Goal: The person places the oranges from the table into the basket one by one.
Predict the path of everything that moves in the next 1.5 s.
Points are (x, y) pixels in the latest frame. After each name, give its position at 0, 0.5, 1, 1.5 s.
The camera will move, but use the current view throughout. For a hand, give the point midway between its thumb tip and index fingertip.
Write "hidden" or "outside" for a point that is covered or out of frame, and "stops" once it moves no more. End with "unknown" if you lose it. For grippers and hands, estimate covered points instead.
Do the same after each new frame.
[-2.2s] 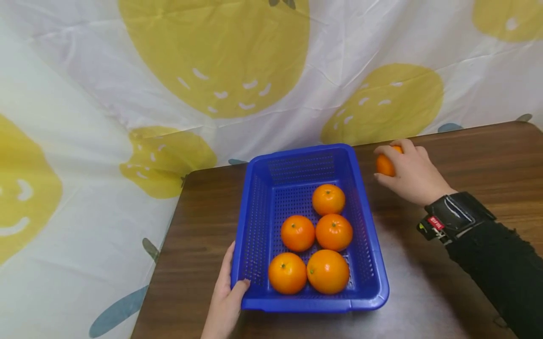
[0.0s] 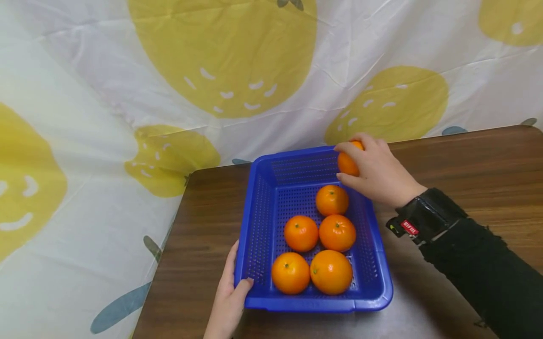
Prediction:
orange: (353, 158) (344, 161) (334, 164) (324, 171)
right hand: (327, 164) (320, 166) (311, 169) (302, 175)

